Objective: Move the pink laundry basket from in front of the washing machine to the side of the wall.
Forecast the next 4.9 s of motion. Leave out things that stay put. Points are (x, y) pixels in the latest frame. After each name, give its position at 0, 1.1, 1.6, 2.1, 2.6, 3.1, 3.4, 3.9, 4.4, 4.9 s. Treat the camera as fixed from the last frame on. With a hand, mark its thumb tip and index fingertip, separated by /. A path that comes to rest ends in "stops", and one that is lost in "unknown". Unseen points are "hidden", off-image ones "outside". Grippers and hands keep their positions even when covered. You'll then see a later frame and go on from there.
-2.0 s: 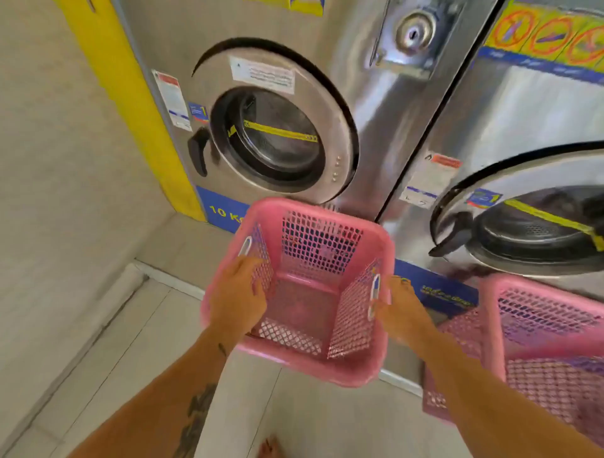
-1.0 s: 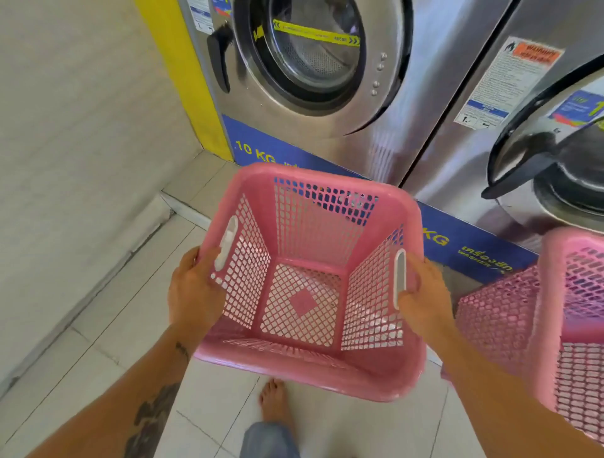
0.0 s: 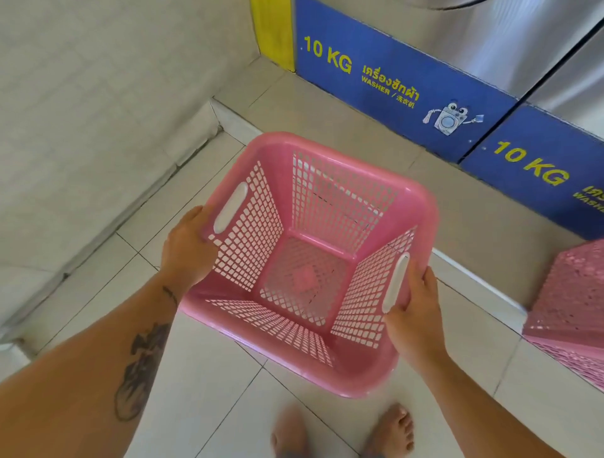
pink laundry basket: (310, 264) (267, 230) stops
pink laundry basket: (571, 312) (571, 312) (571, 312) outside (602, 338) (499, 383) (469, 378) (476, 388) (519, 383) (519, 383)
left hand: (197, 246)/(218, 201) outside outside outside outside (474, 400)/(503, 350) (423, 378)/(445, 338) (431, 394)/(439, 337) outside unknown
right hand: (401, 312)/(405, 256) outside outside outside outside outside outside outside outside unknown

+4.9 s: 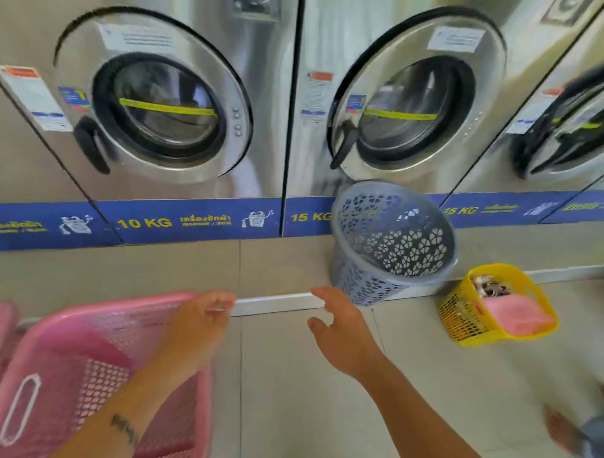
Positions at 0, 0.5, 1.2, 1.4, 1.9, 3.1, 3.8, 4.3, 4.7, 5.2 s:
round gray laundry basket: (390, 244) (390, 244) (382, 249) (382, 252) (355, 285) (306, 345) (311, 331) stops
left hand: (232, 311)/(247, 298) (363, 259)/(377, 248) (350, 235)/(344, 220) (345, 236)/(340, 222) (317, 285)/(308, 269) (258, 388)/(251, 367) (216, 423)/(225, 411) outside outside outside
right hand: (319, 315)/(319, 285) (457, 266)/(454, 245) (443, 255)/(447, 241) (449, 258)/(448, 246) (435, 283)/(434, 264) (367, 370)/(365, 349) (311, 400)/(299, 360) outside outside outside

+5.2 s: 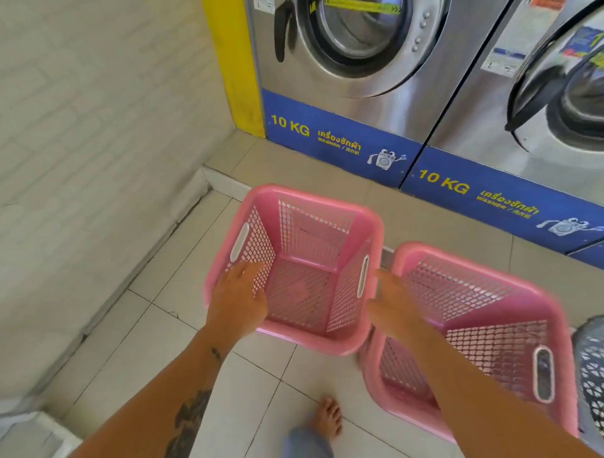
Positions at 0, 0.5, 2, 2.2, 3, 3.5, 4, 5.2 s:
pink laundry basket: (297, 269) (301, 269) outside outside hidden hidden hidden hidden
left hand: (258, 288)/(259, 262) (241, 267)/(237, 241) unknown
right hand: (370, 304)/(368, 271) (352, 284)/(365, 253) outside outside unknown

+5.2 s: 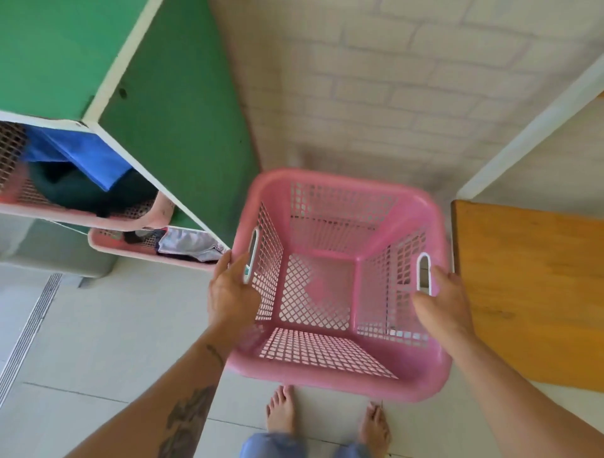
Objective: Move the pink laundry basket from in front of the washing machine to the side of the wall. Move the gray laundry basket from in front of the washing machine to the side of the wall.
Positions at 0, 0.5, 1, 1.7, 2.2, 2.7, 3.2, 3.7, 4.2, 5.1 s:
pink laundry basket: (338, 285) (330, 273) (336, 248) stops
left hand: (242, 290)/(253, 251) (252, 274)/(255, 245) (293, 313)/(318, 278) unknown
right hand: (419, 297)/(422, 271) (406, 293)/(410, 266) (554, 397)/(542, 330) unknown

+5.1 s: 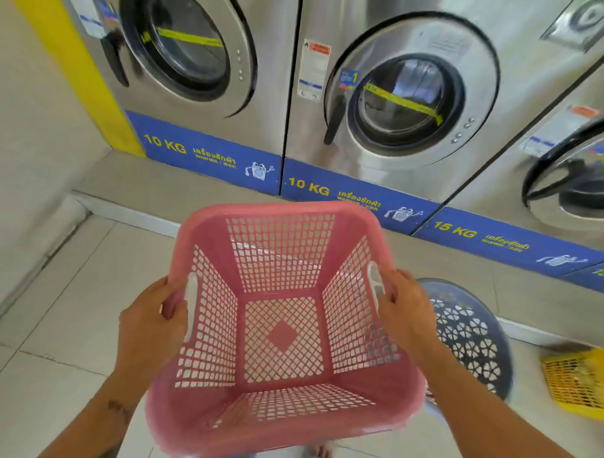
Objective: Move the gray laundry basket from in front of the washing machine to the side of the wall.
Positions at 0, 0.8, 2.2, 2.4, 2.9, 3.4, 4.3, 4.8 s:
pink laundry basket: (285, 329) outside hidden hidden hidden hidden hidden hidden
right hand: (390, 298)/(377, 266) outside unknown

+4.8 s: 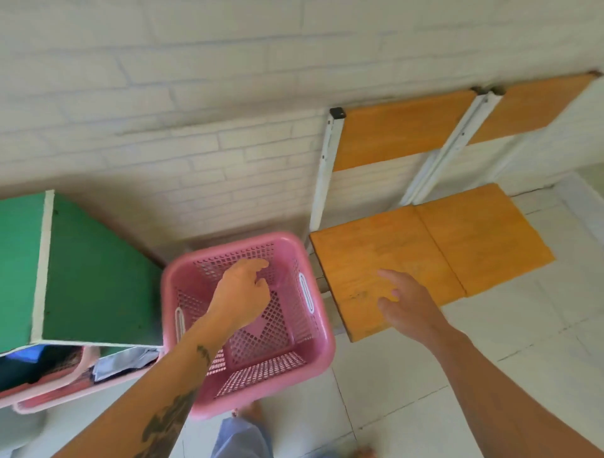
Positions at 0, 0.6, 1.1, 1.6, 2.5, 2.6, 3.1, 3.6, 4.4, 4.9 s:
left hand: (259, 281)/(269, 262) outside outside outside outside outside outside outside outside outside
right hand: (380, 295)/(378, 267) outside outside outside outside outside outside outside outside outside

